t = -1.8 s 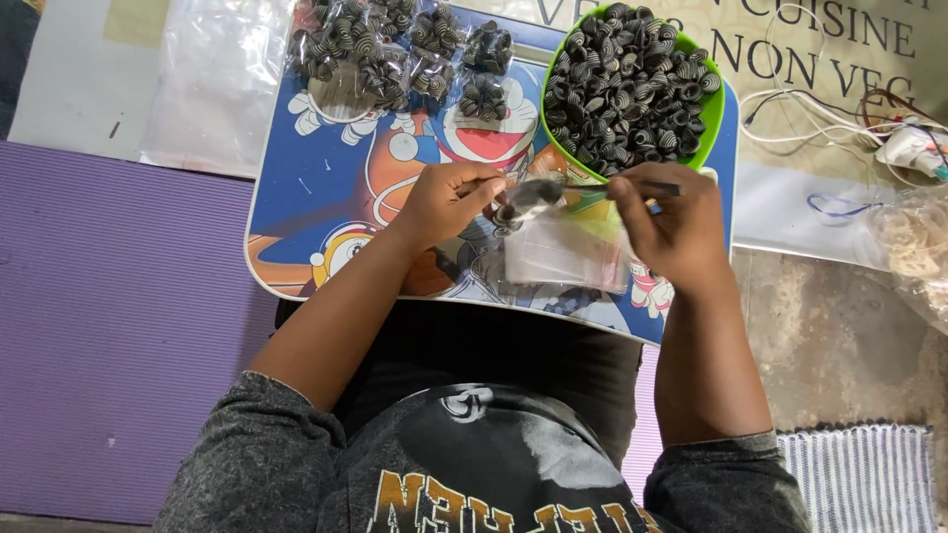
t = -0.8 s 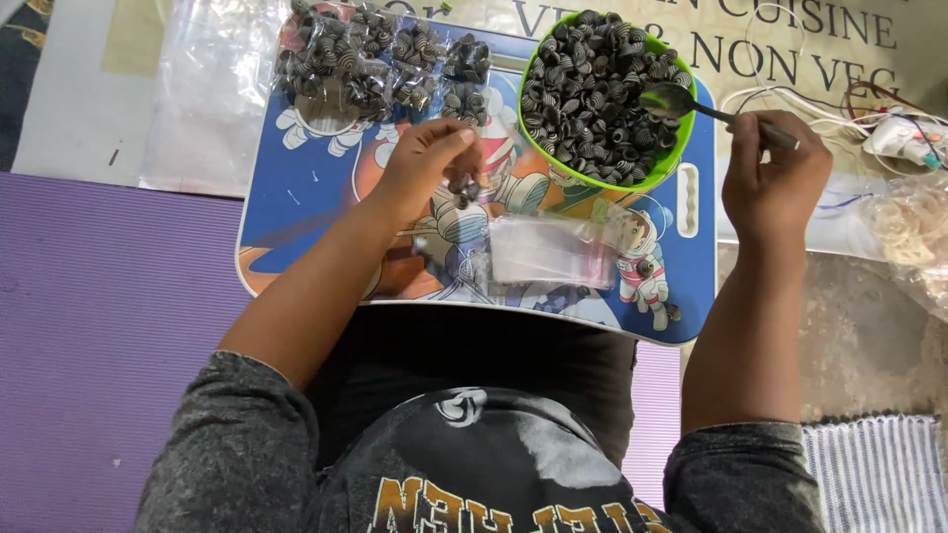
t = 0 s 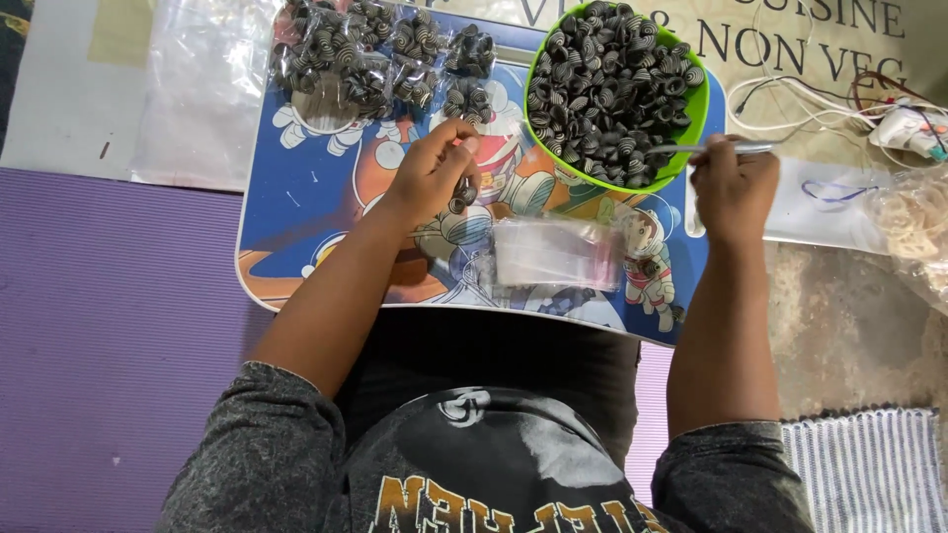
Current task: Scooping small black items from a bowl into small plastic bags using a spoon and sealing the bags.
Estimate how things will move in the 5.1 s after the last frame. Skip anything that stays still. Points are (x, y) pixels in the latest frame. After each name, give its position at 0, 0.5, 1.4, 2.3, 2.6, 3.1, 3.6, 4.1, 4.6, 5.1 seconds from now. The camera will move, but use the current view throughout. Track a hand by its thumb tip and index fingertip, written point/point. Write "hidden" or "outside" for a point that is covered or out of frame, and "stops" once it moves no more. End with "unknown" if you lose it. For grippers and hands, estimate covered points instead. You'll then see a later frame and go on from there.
metal spoon: (693, 148) (693, 147) (624, 141) (606, 143) (649, 127) (709, 130) (728, 136) (677, 143) (669, 146) (690, 139)
small clear plastic bag: (465, 175) (465, 171) (488, 165) (481, 161) (461, 138) (453, 119) (467, 139) (468, 151) (470, 151) (474, 160)
left hand: (469, 151)/(477, 148) (469, 164)/(469, 146) (487, 189)/(488, 157) (486, 190)/(485, 159) (461, 158)/(467, 119) (446, 142)/(459, 118) (466, 157)/(481, 144) (468, 152)/(476, 146) (470, 162)/(480, 140) (474, 174)/(490, 148)
right hand: (718, 138)/(695, 160) (723, 144)/(694, 162) (661, 125)/(648, 147) (642, 138)/(620, 161) (690, 130)/(669, 149) (752, 128)/(726, 144) (761, 136)/(744, 150) (705, 137)/(677, 159) (693, 141)/(665, 160) (718, 137)/(687, 154)

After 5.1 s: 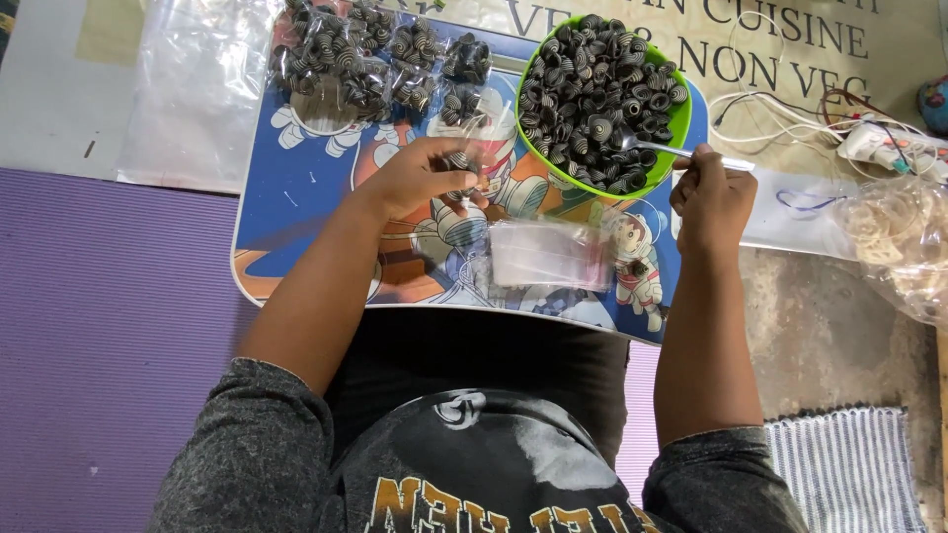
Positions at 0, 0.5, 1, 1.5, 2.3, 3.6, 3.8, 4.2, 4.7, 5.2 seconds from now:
metal spoon: (678, 151) (679, 151) (662, 150) (606, 151) (557, 165) (567, 158) (541, 166) (549, 167) (649, 133) (666, 147)
small clear plastic bag: (471, 166) (479, 174) (481, 181) (478, 187) (474, 186) (472, 191) (466, 195) (466, 199) (477, 194) (470, 192)
left hand: (471, 180)/(487, 155) (479, 186)/(486, 165) (465, 176)/(483, 167) (465, 183)/(493, 170) (463, 172)/(490, 166) (465, 172)/(487, 180) (466, 169)/(483, 172) (470, 176)/(493, 165) (475, 190)/(492, 176) (471, 190)/(492, 176)
right hand: (705, 150)/(675, 166) (705, 149)/(677, 167) (694, 147)/(672, 168) (638, 138)/(621, 163) (582, 159)/(569, 182) (591, 145)/(580, 167) (561, 157)/(555, 185) (572, 151)/(564, 181) (683, 127)/(704, 129) (695, 138)/(671, 165)

